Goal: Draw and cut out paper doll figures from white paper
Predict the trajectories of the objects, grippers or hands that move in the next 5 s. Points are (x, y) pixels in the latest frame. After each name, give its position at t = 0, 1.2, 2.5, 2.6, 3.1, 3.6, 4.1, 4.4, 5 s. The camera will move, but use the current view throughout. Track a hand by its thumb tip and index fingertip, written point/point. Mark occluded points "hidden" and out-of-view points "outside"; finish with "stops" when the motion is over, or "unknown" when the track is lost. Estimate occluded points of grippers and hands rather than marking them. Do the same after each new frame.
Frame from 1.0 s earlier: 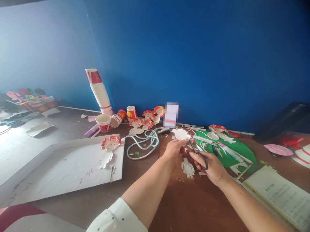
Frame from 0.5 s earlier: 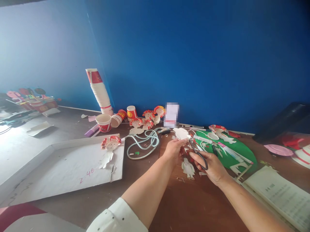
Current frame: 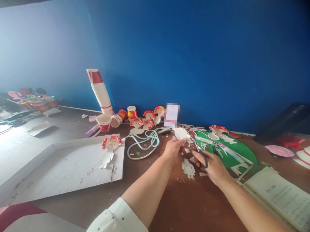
black-handled scissors: (200, 152) (208, 146) (209, 145) (208, 146) (205, 146) (198, 152) (198, 152) (198, 152) (198, 155)
white paper doll cutout: (181, 134) (193, 141) (195, 138) (195, 138) (190, 138) (183, 133) (185, 133) stops
left hand: (188, 138)/(184, 142) (193, 145)/(190, 144) (202, 152)/(198, 149) (201, 152)/(197, 148) (193, 145)/(189, 147) (187, 138)/(183, 141) (190, 139)/(184, 142) (190, 139)/(185, 142) (191, 141)/(186, 142)
right hand: (192, 151)/(194, 157) (200, 149)/(199, 142) (200, 147)/(200, 140) (200, 146)/(199, 140) (196, 147)/(196, 141) (193, 156)/(192, 160) (193, 155)/(194, 161) stops

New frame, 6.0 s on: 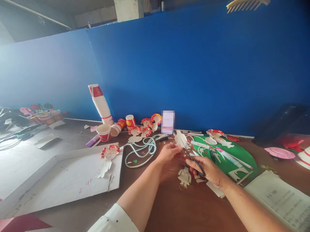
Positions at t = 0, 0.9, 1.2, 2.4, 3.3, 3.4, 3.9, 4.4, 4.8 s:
black-handled scissors: (194, 160) (194, 161) (194, 161) (193, 161) (192, 160) (192, 160) (192, 159) (202, 153) (199, 153)
white paper doll cutout: (181, 140) (181, 140) (181, 140) (181, 139) (181, 139) (181, 139) (177, 137) (191, 146) (188, 147)
left hand: (184, 147)/(183, 149) (183, 147)/(184, 149) (183, 147)/(184, 149) (182, 147)/(183, 148) (183, 147)/(184, 148) (183, 147)/(184, 148) (180, 144)/(179, 146) (187, 150)/(184, 149) (170, 136)/(173, 123)
right hand: (186, 161)/(190, 169) (186, 160)/(193, 170) (186, 161)/(194, 171) (185, 161)/(191, 170) (185, 161)/(192, 170) (184, 161)/(192, 170) (186, 159)/(188, 165) (192, 153)/(190, 150) (190, 152)/(190, 147)

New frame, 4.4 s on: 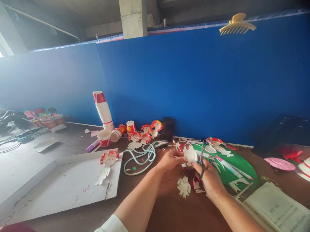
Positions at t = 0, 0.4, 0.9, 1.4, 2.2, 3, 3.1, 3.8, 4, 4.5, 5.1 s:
black-handled scissors: (201, 161) (198, 161) (197, 161) (197, 162) (194, 164) (194, 164) (194, 164) (194, 164) (194, 165) (193, 165) (186, 170)
white paper doll cutout: (190, 154) (187, 154) (186, 155) (185, 156) (177, 152) (176, 151) (176, 151) (175, 151) (176, 151) (176, 150) (173, 147)
left hand: (187, 157)/(183, 157) (170, 143)/(173, 130) (170, 134)/(169, 122) (175, 150)/(177, 155) (182, 158)/(179, 157) (182, 159)/(177, 157) (181, 158)/(177, 157) (180, 157)/(177, 157) (180, 158)/(177, 157) (179, 157)/(176, 156) (176, 153)/(173, 153)
right hand: (191, 161)/(190, 158) (190, 160)/(190, 154) (188, 161)/(189, 155) (189, 162)/(187, 156) (186, 165)/(184, 155) (185, 166)/(185, 156) (186, 165)/(185, 157) (185, 165)/(185, 157) (185, 165)/(185, 158) (184, 165)/(183, 160) (181, 170)/(176, 174)

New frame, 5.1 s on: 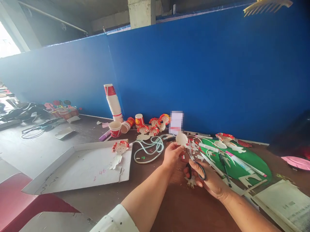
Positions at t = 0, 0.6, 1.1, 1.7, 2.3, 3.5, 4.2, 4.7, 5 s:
left hand: (185, 145)/(181, 146) (187, 146)/(183, 147) (188, 147)/(183, 148) stops
right hand: (190, 161)/(184, 165) (190, 161)/(193, 172) (191, 162)/(193, 171) (191, 162)/(195, 173) (191, 163)/(195, 173) (191, 163)/(193, 170) (190, 164)/(187, 165) stops

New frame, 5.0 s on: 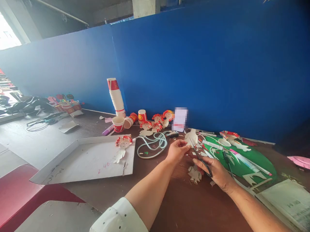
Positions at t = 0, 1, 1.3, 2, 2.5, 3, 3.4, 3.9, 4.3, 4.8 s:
right hand: (194, 161)/(191, 162) (195, 160)/(193, 165) (195, 160)/(189, 159) (194, 161)/(189, 159) (194, 160)/(190, 159) (193, 160)/(191, 162) (193, 159)/(193, 166) (195, 158)/(194, 166) (195, 159)/(200, 171) (195, 158)/(202, 171)

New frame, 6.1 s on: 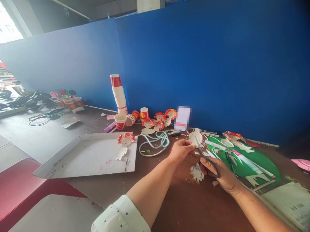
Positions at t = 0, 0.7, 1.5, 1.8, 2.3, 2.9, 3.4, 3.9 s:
right hand: (200, 158)/(204, 171) (198, 159)/(204, 171) (197, 159)/(201, 169) (198, 159)/(194, 162) (198, 158)/(203, 170) (197, 158)/(194, 158) (197, 158)/(192, 154) (196, 159)/(192, 159)

